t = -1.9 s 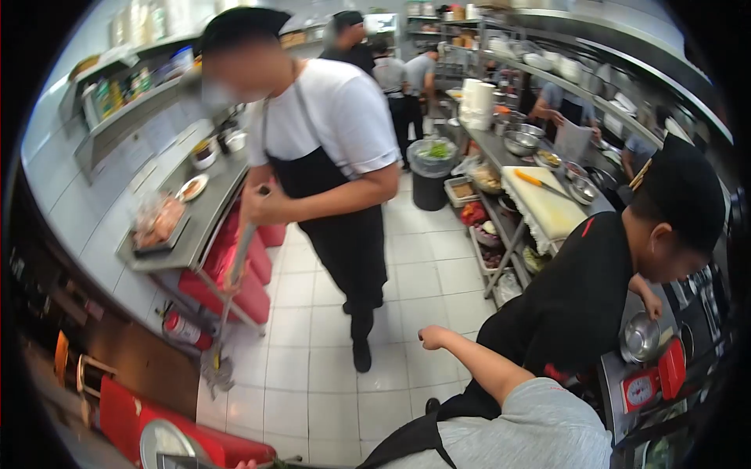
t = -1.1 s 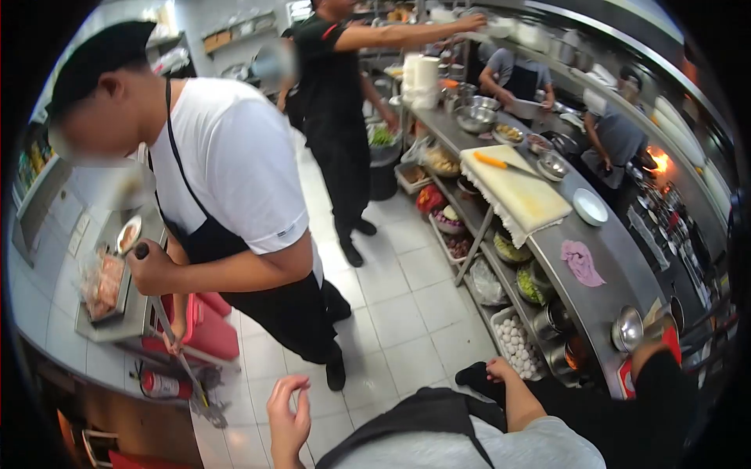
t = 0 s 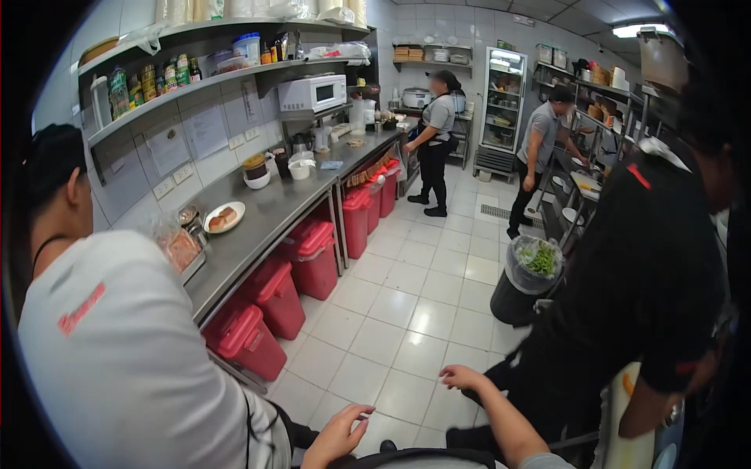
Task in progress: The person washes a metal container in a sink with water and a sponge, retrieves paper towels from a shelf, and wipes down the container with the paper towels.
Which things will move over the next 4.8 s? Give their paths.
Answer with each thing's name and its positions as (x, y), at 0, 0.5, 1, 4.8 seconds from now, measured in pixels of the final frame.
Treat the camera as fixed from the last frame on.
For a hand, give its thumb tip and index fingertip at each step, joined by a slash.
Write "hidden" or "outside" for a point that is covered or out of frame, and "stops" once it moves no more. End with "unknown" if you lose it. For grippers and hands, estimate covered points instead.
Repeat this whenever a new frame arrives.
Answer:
left hand: (366, 423)/(371, 411) (376, 304)/(380, 297) (351, 242)/(352, 238) unknown
right hand: (443, 381)/(441, 377) (462, 293)/(461, 292) (438, 262)/(437, 262) unknown

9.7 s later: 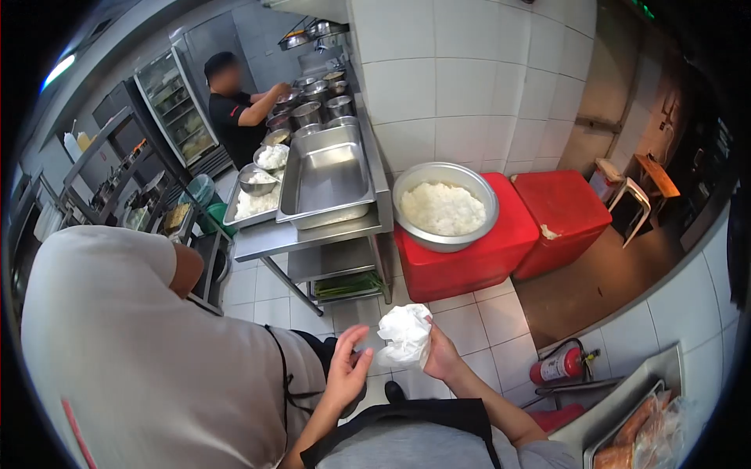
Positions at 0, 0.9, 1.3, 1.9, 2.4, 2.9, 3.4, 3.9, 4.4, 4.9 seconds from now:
white paper towels: (405, 334) (333, 167) (352, 174) (342, 149) (362, 157) (348, 189) (325, 148) (299, 175) (297, 198) (294, 215)
left hand: (372, 353)/(366, 330) (340, 172)/(332, 158) (353, 183)/(359, 171) (348, 153)/(349, 144) (361, 155)/(367, 159) (341, 189)/(356, 185) (323, 149)/(327, 142) (310, 173)/(309, 174) (296, 193)/(297, 194) (290, 213)/(291, 216)
right hand: (425, 319)/(397, 318) (360, 189)/(359, 181) (362, 192)/(365, 195) (363, 195)/(365, 196) (362, 192)/(363, 194) stops

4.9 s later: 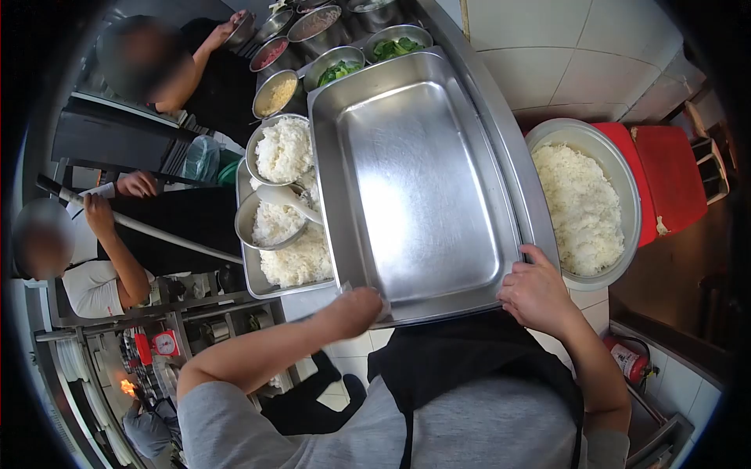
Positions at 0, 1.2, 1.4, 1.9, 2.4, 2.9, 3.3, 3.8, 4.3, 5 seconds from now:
white paper towels: (373, 306) (440, 286) (489, 278) (395, 264) (414, 276) (417, 284) (409, 227) (367, 120) (357, 114) (70, 293)
left hand: (366, 308)/(368, 307) (432, 289)/(443, 281) (479, 282)/(487, 278) (385, 261)/(401, 252) (407, 292)/(417, 273) (414, 280)/(419, 269) (406, 234)/(411, 212) (368, 142)/(376, 123) (358, 111)/(360, 114) (72, 279)/(67, 289)

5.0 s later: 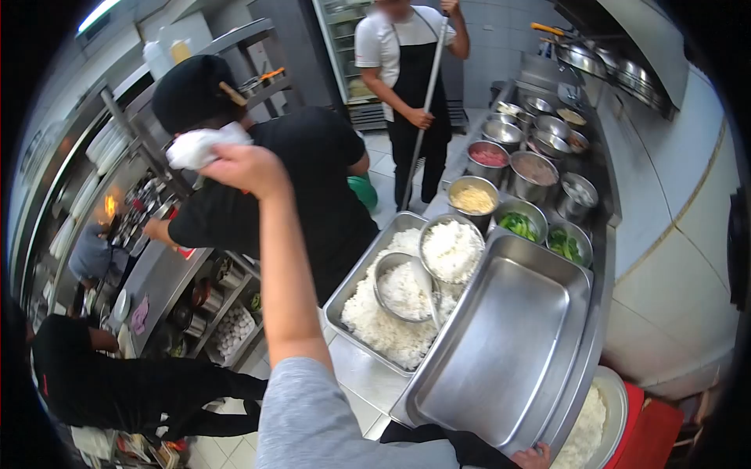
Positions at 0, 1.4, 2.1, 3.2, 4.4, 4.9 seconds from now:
white paper towels: (205, 147) (566, 282) outside (527, 266) (453, 434) (466, 412)
left hand: (224, 141)/(205, 137) (568, 294)/(566, 285) outside (530, 280)/(534, 266) (453, 437)/(460, 434) (430, 409)/(434, 391)
right hand: (505, 467)/(510, 461) (509, 465)/(510, 465) outside (563, 420)/(566, 412) (556, 431)/(559, 426) (476, 409)/(472, 392)

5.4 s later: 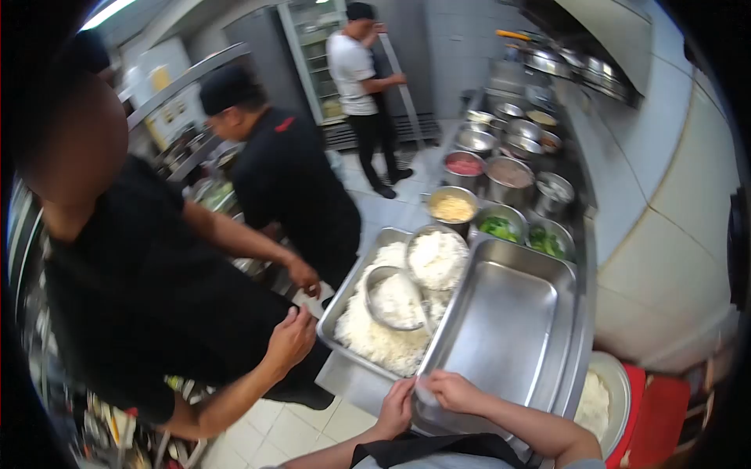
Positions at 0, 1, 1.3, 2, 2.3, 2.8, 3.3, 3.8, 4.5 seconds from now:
white paper towels: (426, 388) hidden hidden hidden (483, 431) (477, 431) (455, 420) (432, 406) hidden
right hand: (437, 385)/(429, 380) (491, 346)/(488, 343) (531, 333)/(531, 327) (441, 399)/(438, 395) (479, 426)/(476, 423) (481, 436)/(478, 430) (500, 435)/(500, 435) (439, 411)/(430, 400) (434, 401)/(433, 400)

